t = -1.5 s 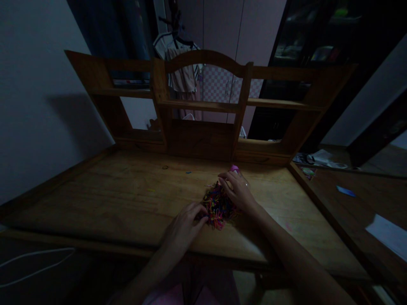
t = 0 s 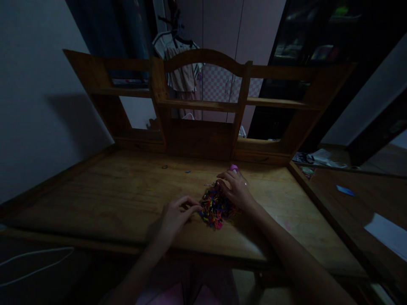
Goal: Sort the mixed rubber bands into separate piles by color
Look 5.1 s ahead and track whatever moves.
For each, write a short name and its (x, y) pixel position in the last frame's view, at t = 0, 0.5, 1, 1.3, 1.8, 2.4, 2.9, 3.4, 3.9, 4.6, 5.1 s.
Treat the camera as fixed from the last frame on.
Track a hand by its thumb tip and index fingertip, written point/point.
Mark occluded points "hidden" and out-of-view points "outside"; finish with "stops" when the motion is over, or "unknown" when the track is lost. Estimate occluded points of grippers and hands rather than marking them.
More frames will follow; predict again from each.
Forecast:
pile of mixed colorful rubber bands: (216, 207) (216, 207) (216, 207) (216, 207) (216, 207) (217, 209) (225, 218) (222, 216) stops
orange rubber band: (198, 208) (176, 194) stops
black rubber band: hidden hidden hidden hidden hidden hidden hidden hidden hidden (201, 207) (193, 209)
left hand: (201, 206)/(198, 208) (179, 192)/(179, 189) (193, 202)/(195, 199) (192, 202)/(194, 203) (191, 203)/(194, 204) (221, 185)/(226, 189) (226, 193)/(234, 197) (215, 249)/(204, 203) (207, 219)/(206, 207) (198, 209)/(197, 210) (190, 210)/(189, 212)
right hand: (221, 181)/(217, 179) (221, 181)/(217, 179) (214, 189)/(208, 187) (214, 187)/(208, 189) (220, 179)/(216, 189) (224, 174)/(216, 173) (222, 177)/(216, 179) (237, 168)/(229, 169) (232, 170)/(226, 172) (230, 173)/(222, 172) (214, 183)/(210, 178)

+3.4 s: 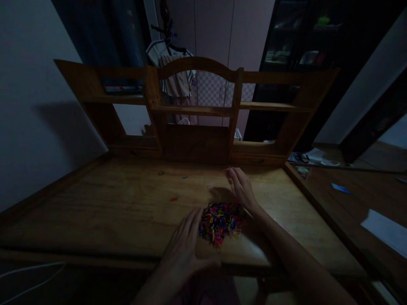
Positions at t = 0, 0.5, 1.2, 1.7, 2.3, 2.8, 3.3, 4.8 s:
black rubber band: hidden hidden (199, 214) (190, 216) (160, 184) (155, 176) (159, 175) (159, 175)
left hand: (215, 257)/(202, 209) (206, 226)/(204, 213) (196, 216)/(195, 216) (188, 218)/(187, 219) (160, 186)/(159, 186) (157, 176)/(156, 177) (188, 198)/(190, 193) (200, 211)/(201, 212)
right hand: (233, 172)/(226, 173) (229, 175)/(223, 176) (226, 177)/(219, 177) (212, 188)/(207, 183) (226, 177)/(219, 174) (224, 180)/(219, 178) (218, 185)/(214, 184) (211, 206)/(209, 206)

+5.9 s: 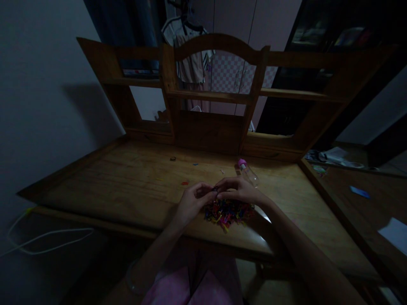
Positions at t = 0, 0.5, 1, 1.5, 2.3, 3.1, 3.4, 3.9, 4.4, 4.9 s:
black rubber band: (214, 190) (210, 186) (178, 161) (173, 161) stops
blue rubber band: (217, 191) (218, 185) (198, 162) stops
orange rubber band: hidden hidden hidden hidden hidden (189, 200) (189, 200) (190, 191) (180, 183) (180, 183)
left hand: (217, 194)/(213, 191) (209, 190)/(208, 187) (179, 162)/(179, 161) (176, 172)/(178, 173) (179, 209)/(186, 216) (182, 208)/(187, 216) (182, 207)/(187, 214) (182, 207)/(183, 217) (181, 206)/(182, 217) (194, 206)/(197, 199)
right hand: (220, 197)/(215, 190) (221, 189)/(221, 188) (202, 162)/(201, 162) (217, 179)/(214, 178) (218, 210)/(209, 209) (214, 197)/(215, 196) (204, 196)/(205, 195) (193, 192)/(188, 192) (193, 179)/(189, 175) (219, 205)/(207, 197)

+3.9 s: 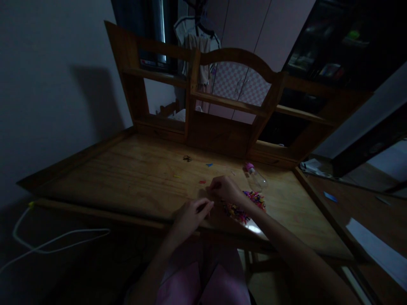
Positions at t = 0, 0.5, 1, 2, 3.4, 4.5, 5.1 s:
orange rubber band: (211, 189) (201, 182) stops
yellow rubber band: hidden hidden hidden (232, 192) (172, 172) (177, 176) (177, 176)
left hand: (212, 203)/(211, 213) (212, 202)/(210, 213) (219, 203)/(220, 197) (219, 200)/(220, 203) stops
right hand: (214, 191)/(209, 191) (218, 178)/(215, 174) (242, 202)/(232, 195) (235, 193)/(235, 192) (168, 173)/(173, 172) (237, 170)/(235, 170) (228, 188)/(225, 187)

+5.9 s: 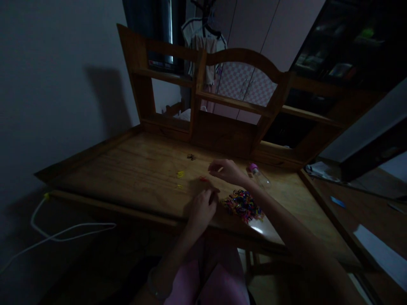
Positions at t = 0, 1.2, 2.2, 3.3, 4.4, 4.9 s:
black rubber band: hidden hidden (229, 172) (197, 154) stops
left hand: (216, 197)/(219, 194) (221, 205)/(221, 204) (221, 200)/(220, 200) (220, 203)/(220, 200) (183, 182)/(181, 178) (185, 173)/(180, 172)
right hand: (211, 172)/(209, 171) (234, 196)/(234, 196) (231, 175)/(231, 174) (199, 149)/(199, 150) (265, 167)/(262, 167) (262, 169)/(259, 169)

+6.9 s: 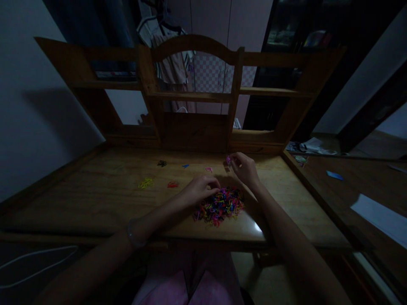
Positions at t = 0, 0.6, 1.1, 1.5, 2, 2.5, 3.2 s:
blue rubber band: (218, 188) (215, 183) (185, 165) stops
left hand: (219, 190)/(221, 191) (216, 186)/(215, 186) (185, 163)/(184, 162) (185, 166)/(184, 165) (211, 180)/(213, 182) (224, 191)/(228, 188) (218, 184)/(219, 182)
right hand: (232, 161)/(230, 160) (223, 166)/(222, 170) (224, 165)/(224, 172) (233, 157)/(232, 166) (229, 172)/(228, 173) stops

